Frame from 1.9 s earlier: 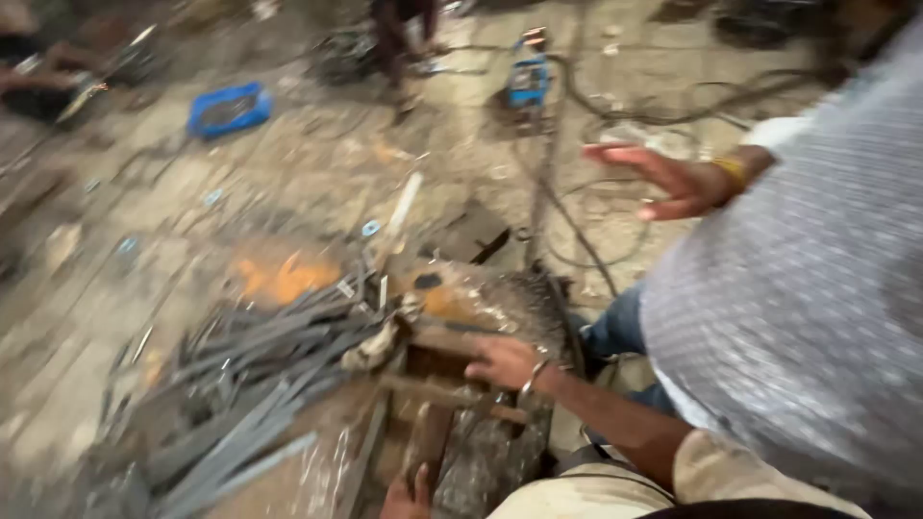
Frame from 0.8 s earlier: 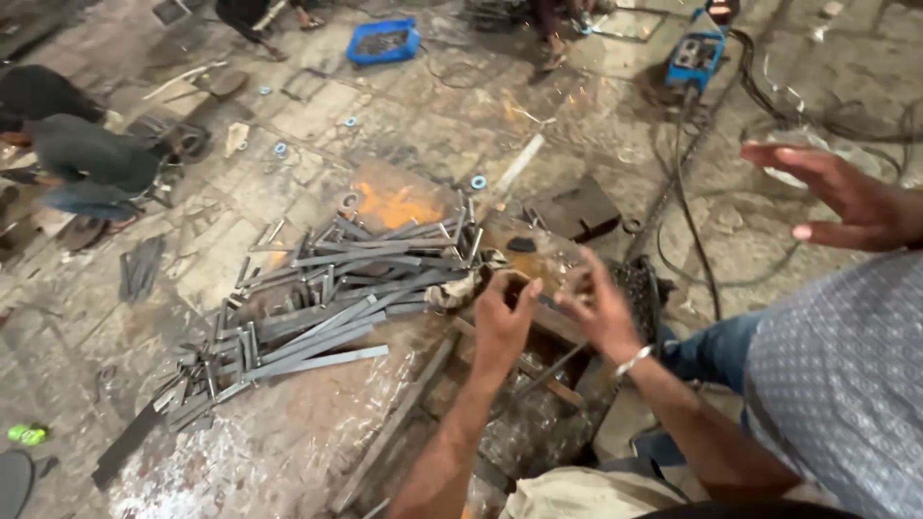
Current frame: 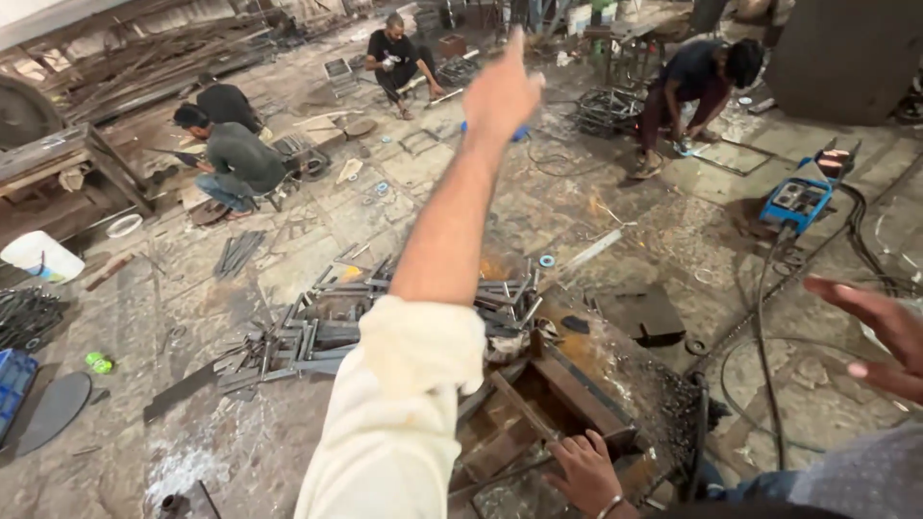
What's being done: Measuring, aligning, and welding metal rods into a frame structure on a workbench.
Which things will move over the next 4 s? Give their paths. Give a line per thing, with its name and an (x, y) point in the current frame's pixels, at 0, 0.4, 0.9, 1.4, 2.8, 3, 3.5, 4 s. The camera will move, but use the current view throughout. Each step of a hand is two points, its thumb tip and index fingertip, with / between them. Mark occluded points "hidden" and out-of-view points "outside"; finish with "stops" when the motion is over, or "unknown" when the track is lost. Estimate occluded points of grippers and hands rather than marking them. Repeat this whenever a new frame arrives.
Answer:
left hand: (541, 81)/(512, 24) (548, 67)/(526, 6) (501, 428)/(488, 412) (493, 494)/(474, 462) (491, 484)/(477, 446) (488, 429)/(482, 421) (513, 413)/(511, 407) (546, 510)/(537, 497)
right hand: (545, 475)/(551, 443) (540, 466)/(544, 435) (545, 315)/(560, 295) (499, 111)/(543, 65) (521, 155)/(550, 106) (506, 358)/(502, 342) (554, 345)/(557, 345) (575, 429)/(583, 415)

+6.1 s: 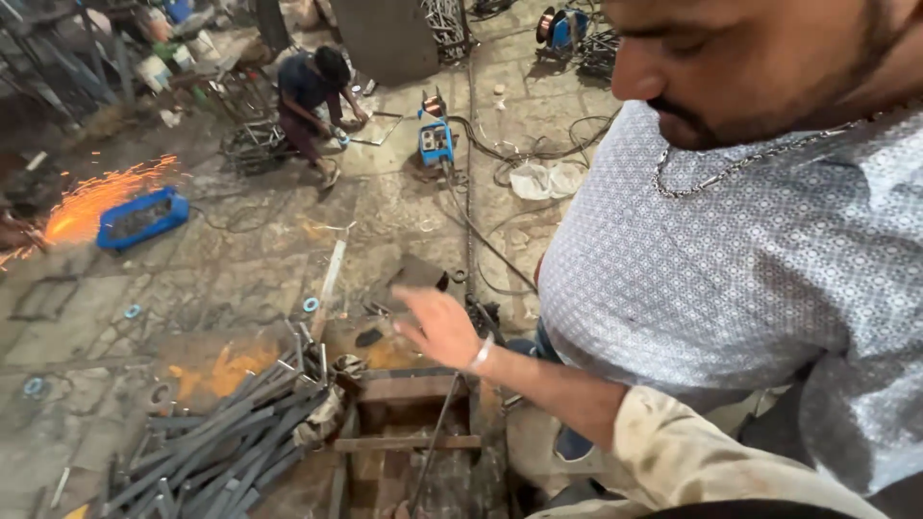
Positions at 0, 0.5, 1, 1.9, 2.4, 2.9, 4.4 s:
long flat steel bar: (428, 458) (428, 458) (428, 458) (428, 458) (428, 458) (428, 458) outside
right hand: (401, 334)/(400, 296) (469, 490)/(445, 458) (487, 518)/(466, 491) (433, 449)/(427, 430) (430, 442)/(432, 433) (429, 450)/(434, 443) (475, 388)/(491, 382)

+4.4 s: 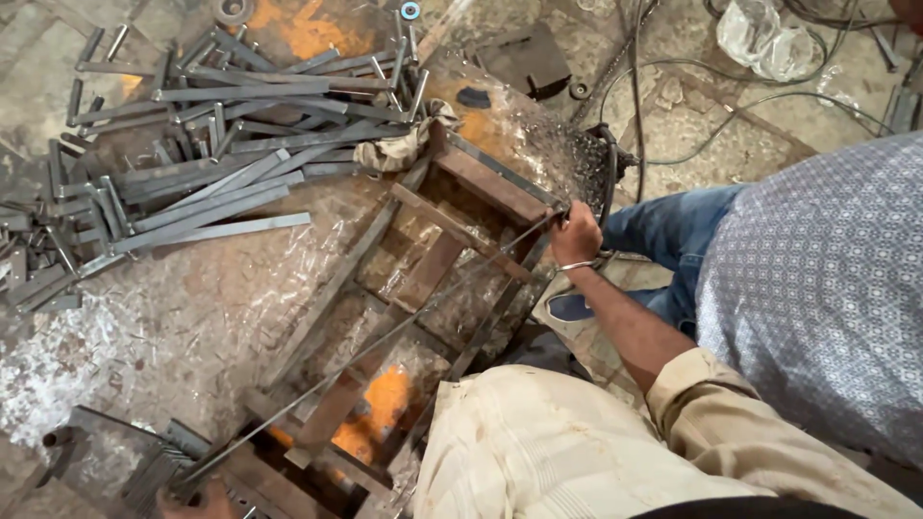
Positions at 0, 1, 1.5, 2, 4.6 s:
long flat steel bar: (369, 347) (328, 345) (324, 335) (307, 333) (420, 318)
left hand: (217, 466)/(178, 478) (198, 436)/(187, 456) (169, 457)/(171, 451) (154, 463)/(166, 450) unknown
right hand: (549, 206)/(569, 209) (552, 208)/(575, 206) (579, 199)/(579, 193) (564, 191)/(562, 198) (562, 195)/(580, 198)

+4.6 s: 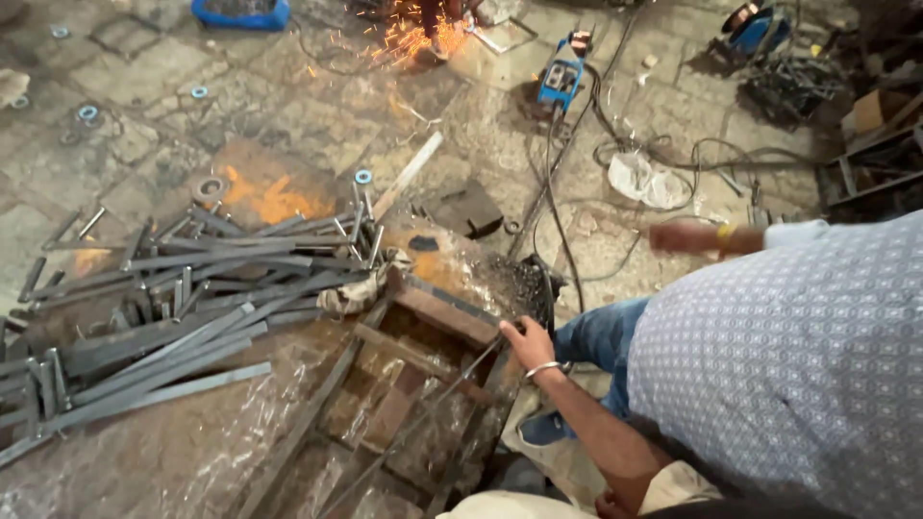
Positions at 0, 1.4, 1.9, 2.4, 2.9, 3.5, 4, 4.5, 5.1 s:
long flat steel bar: (387, 454) (396, 413) (386, 464) (365, 476) (384, 495) (435, 479) (381, 457) (357, 404) (357, 404)
short flat steel bar with pin: hidden hidden hidden (94, 464) (94, 464) (104, 454) outside outside outside
right hand: (501, 322)/(518, 323) (504, 289)/(508, 296) (522, 306)/(527, 310) (469, 318)/(484, 303) (388, 478)/(375, 452) (410, 477)/(402, 456) (384, 438)/(381, 414) (373, 507)/(378, 484) (397, 515)/(391, 501)

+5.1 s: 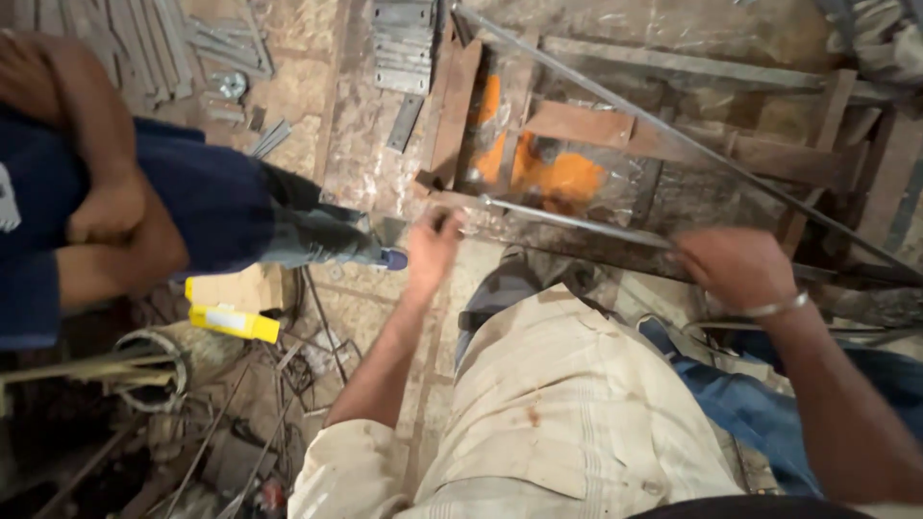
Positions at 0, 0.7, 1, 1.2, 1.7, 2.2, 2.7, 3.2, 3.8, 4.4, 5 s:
short flat steel bar with pin: (613, 231) (589, 182) (612, 170) (646, 167) (643, 167) (629, 157) (640, 165) (639, 166) (646, 177) (648, 172) (629, 173)
left hand: (462, 217)/(461, 219) (474, 202)/(472, 184) (478, 199)/(479, 186) (478, 197)/(480, 186) (477, 194)/(480, 183) (466, 190)/(464, 178) (467, 186)/(473, 171) (466, 192)/(458, 157) (484, 202)/(481, 179) (477, 192)/(476, 181) (482, 203)/(481, 186)
right hand: (674, 260)/(678, 246) (643, 199)/(650, 190) (636, 183)/(636, 178) (635, 176)/(640, 164) (639, 174)/(644, 167) (629, 146)/(633, 150) (642, 146)/(651, 149) (650, 151)/(661, 152) (651, 166)/(667, 167) (724, 147)/(708, 157) (735, 152)/(726, 165)

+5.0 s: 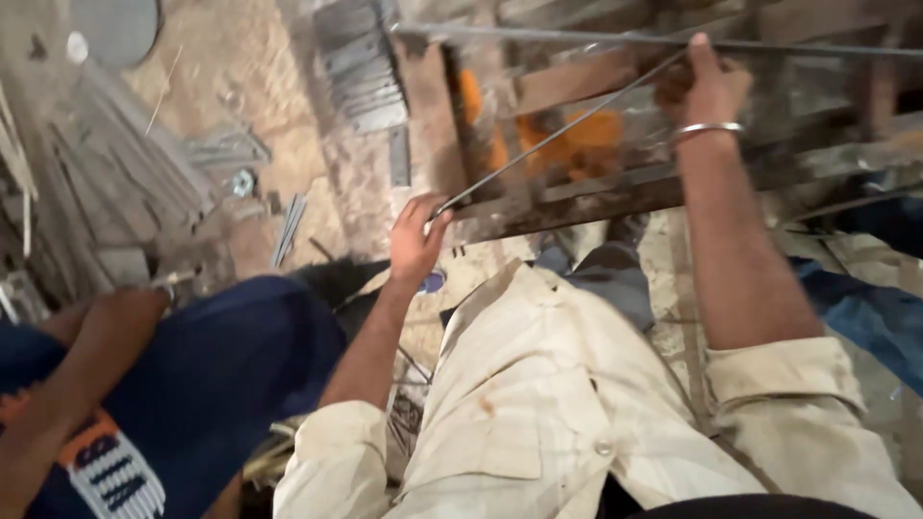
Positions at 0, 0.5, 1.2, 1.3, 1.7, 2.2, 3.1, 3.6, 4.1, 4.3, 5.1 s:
long flat steel bar: (699, 42) (699, 42) (699, 42) (699, 42) (699, 42) (699, 42) (607, 84) (580, 86) (583, 73) (579, 74) (575, 75)
short flat steel bar with pin: (555, 136) (562, 125) (574, 123) (578, 122) (557, 135) (531, 144) (465, 152) (456, 157) stops
left hand: (448, 214)/(442, 198) (447, 224)/(427, 194) (456, 203)/(455, 195) (458, 206)/(457, 196) (450, 213)/(449, 201) (543, 169)/(535, 141) (554, 106)/(545, 98) (549, 108)/(538, 102) (540, 111)/(539, 91) stops
right hand: (701, 38)/(700, 54) (709, 22)/(712, 33) (717, 32)/(720, 47) (713, 32)/(718, 51) (693, 39)/(691, 60) (642, 44)/(632, 64) (616, 116)/(620, 95) (568, 89)/(580, 78) (570, 80)/(590, 67) stops

